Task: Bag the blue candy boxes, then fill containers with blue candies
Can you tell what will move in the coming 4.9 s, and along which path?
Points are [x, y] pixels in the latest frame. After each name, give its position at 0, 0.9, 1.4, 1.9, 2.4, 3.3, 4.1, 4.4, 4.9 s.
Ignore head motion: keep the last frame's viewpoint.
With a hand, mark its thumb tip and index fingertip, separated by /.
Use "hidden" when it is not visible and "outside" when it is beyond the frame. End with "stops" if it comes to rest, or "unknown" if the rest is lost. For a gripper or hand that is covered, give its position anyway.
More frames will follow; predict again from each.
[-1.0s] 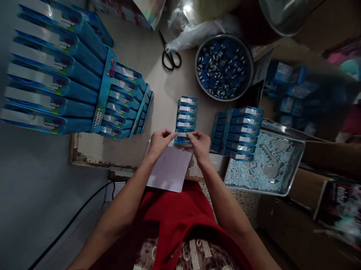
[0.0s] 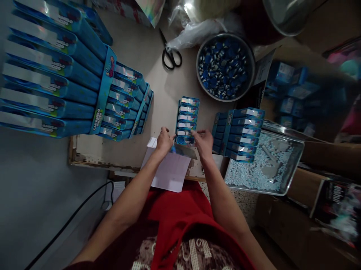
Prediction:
holographic sticker sheet with white backing: [169, 168] [169, 168] [169, 168] [169, 168] [169, 168] [163, 170] [169, 184] stops
bundle of blue candy boxes: [246, 135] [246, 135] [246, 135] [246, 135] [246, 135] [246, 135] [247, 135] [239, 136] [189, 120]
holographic sticker strip: hidden [176, 144] [175, 142] [180, 142] [181, 140] [183, 141] [183, 141] [183, 141] hidden
left hand: [174, 135]/[169, 131] [178, 146]/[174, 143] [174, 143]/[174, 142] [177, 140]/[172, 143] [177, 139]/[172, 141] [157, 152]/[153, 142] [245, 145]/[229, 128] [242, 137]/[233, 127] [167, 123]/[176, 116]
right hand: [194, 129]/[199, 132] [185, 129]/[188, 136] [181, 132]/[183, 136] [186, 142]/[193, 139] [186, 139]/[191, 136] [194, 154]/[195, 153] [272, 138]/[258, 128] [251, 141]/[255, 124] [203, 126]/[208, 110]

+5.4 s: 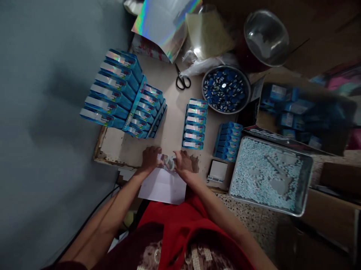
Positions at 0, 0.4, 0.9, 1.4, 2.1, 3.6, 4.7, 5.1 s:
holographic sticker sheet with white backing: [164, 180] [165, 178] [167, 178] [168, 176] [167, 166] stops
holographic sticker strip: hidden hidden hidden hidden [206, 160] [229, 125] [235, 125] [235, 125]
left hand: [163, 161]/[162, 152] [160, 156]/[161, 158] [157, 156]/[157, 157] [158, 156]/[159, 157] [196, 171]/[194, 162] [226, 124]/[219, 120] [230, 129]/[225, 132] [226, 128]/[223, 130]
right hand: [176, 160]/[173, 153] [167, 158]/[164, 155] [166, 167]/[160, 160] [165, 161]/[161, 155] [212, 162]/[213, 163] unknown

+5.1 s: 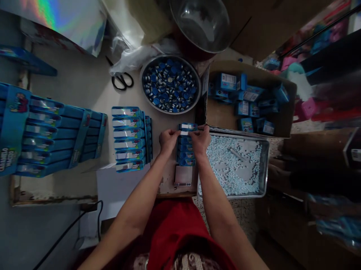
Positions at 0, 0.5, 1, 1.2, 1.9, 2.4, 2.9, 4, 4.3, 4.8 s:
holographic sticker sheet with white backing: [117, 189] [117, 189] [117, 189] [124, 191] [124, 196] [120, 195] [117, 192] stops
holographic sticker strip: hidden hidden hidden hidden hidden [123, 180] [142, 182] [179, 168] [183, 150] [184, 140]
left hand: [180, 132]/[178, 134] [181, 130]/[179, 132] [144, 181]/[146, 181] [99, 167]/[101, 165] [113, 175]/[111, 176] [106, 176]/[105, 177] [126, 190]/[133, 185] unknown
right hand: [192, 132]/[198, 128] [193, 132]/[197, 133] [190, 168]/[195, 164] [156, 191]/[157, 189] [123, 175]/[117, 167] [123, 189]/[121, 185] [148, 190]/[150, 188] [186, 169]/[187, 171] [191, 151]/[192, 154] [191, 141]/[192, 143]

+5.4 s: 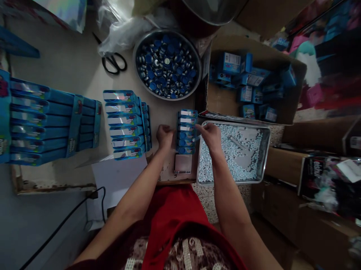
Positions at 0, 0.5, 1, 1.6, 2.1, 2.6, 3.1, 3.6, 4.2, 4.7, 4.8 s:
holographic sticker sheet with white backing: [116, 180] [116, 180] [116, 180] [116, 180] [126, 180] [129, 182] [124, 187] [124, 187] [117, 185] [112, 183] [112, 183]
holographic sticker strip: hidden hidden hidden hidden hidden hidden hidden hidden [125, 173] [155, 172] [161, 171]
left hand: [176, 130]/[169, 128] [185, 140]/[182, 141] [178, 135]/[176, 138] [180, 135]/[176, 135] [107, 164]/[109, 162] [121, 165]/[119, 161] [116, 167]/[116, 170] [116, 167]/[118, 169] [113, 161]/[114, 162] [145, 173]/[149, 163] [152, 167]/[154, 164]
right hand: [196, 125]/[202, 133] [191, 129]/[195, 134] [190, 135]/[197, 130] [191, 135]/[201, 134] [183, 159]/[188, 155] [143, 175]/[140, 172] [127, 172]/[118, 163] [127, 174]/[119, 164] [129, 178]/[128, 173] [162, 178]/[161, 175] [166, 178]/[165, 174]

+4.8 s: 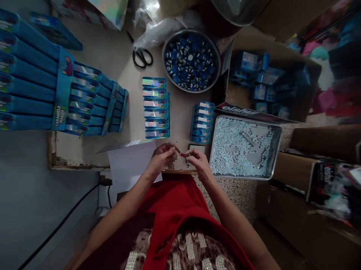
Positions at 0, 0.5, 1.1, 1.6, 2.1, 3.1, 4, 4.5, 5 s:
holographic sticker strip: [182, 153] [201, 148] [210, 145] [208, 143] [205, 141] [208, 138] [210, 137] [218, 137] [241, 137]
left hand: [174, 149]/[174, 147] [190, 143]/[188, 145] [197, 139]/[191, 142] [191, 137]/[185, 141] [189, 136]/[182, 141] [195, 135]/[190, 137] [195, 134]/[191, 137] [206, 134]/[199, 138] [199, 129]/[192, 133]
right hand: [188, 158]/[186, 156] [209, 145]/[208, 144] [218, 141]/[216, 142] [210, 149]/[210, 146] [204, 147]/[203, 145] [201, 144]/[199, 143] [202, 142]/[201, 144] [209, 142]/[209, 144] [238, 141]/[238, 144]

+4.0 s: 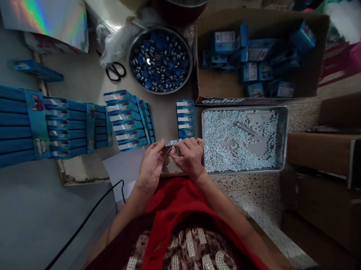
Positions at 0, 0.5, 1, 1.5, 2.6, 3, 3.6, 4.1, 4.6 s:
holographic sticker strip: [173, 143] [180, 142] [214, 136] [196, 146] [182, 137] [182, 134] stops
holographic sticker strip: hidden hidden [176, 140] [175, 121] [164, 159] [169, 156] [171, 151] [166, 158] [169, 155]
left hand: [165, 140]/[163, 143] [173, 140]/[170, 144] [167, 135]/[164, 139] [171, 122]/[167, 123] [176, 135]/[174, 137] [177, 133]/[176, 134] [179, 133]/[176, 134] [169, 134]/[164, 139] [165, 143]/[164, 145]
right hand: [176, 146]/[175, 149] [185, 145]/[185, 147] [217, 139]/[218, 142] [194, 147]/[195, 150] [188, 135]/[189, 140] [190, 133]/[190, 136] [189, 131]/[197, 128] [175, 151]/[175, 157] [170, 159]/[173, 162]

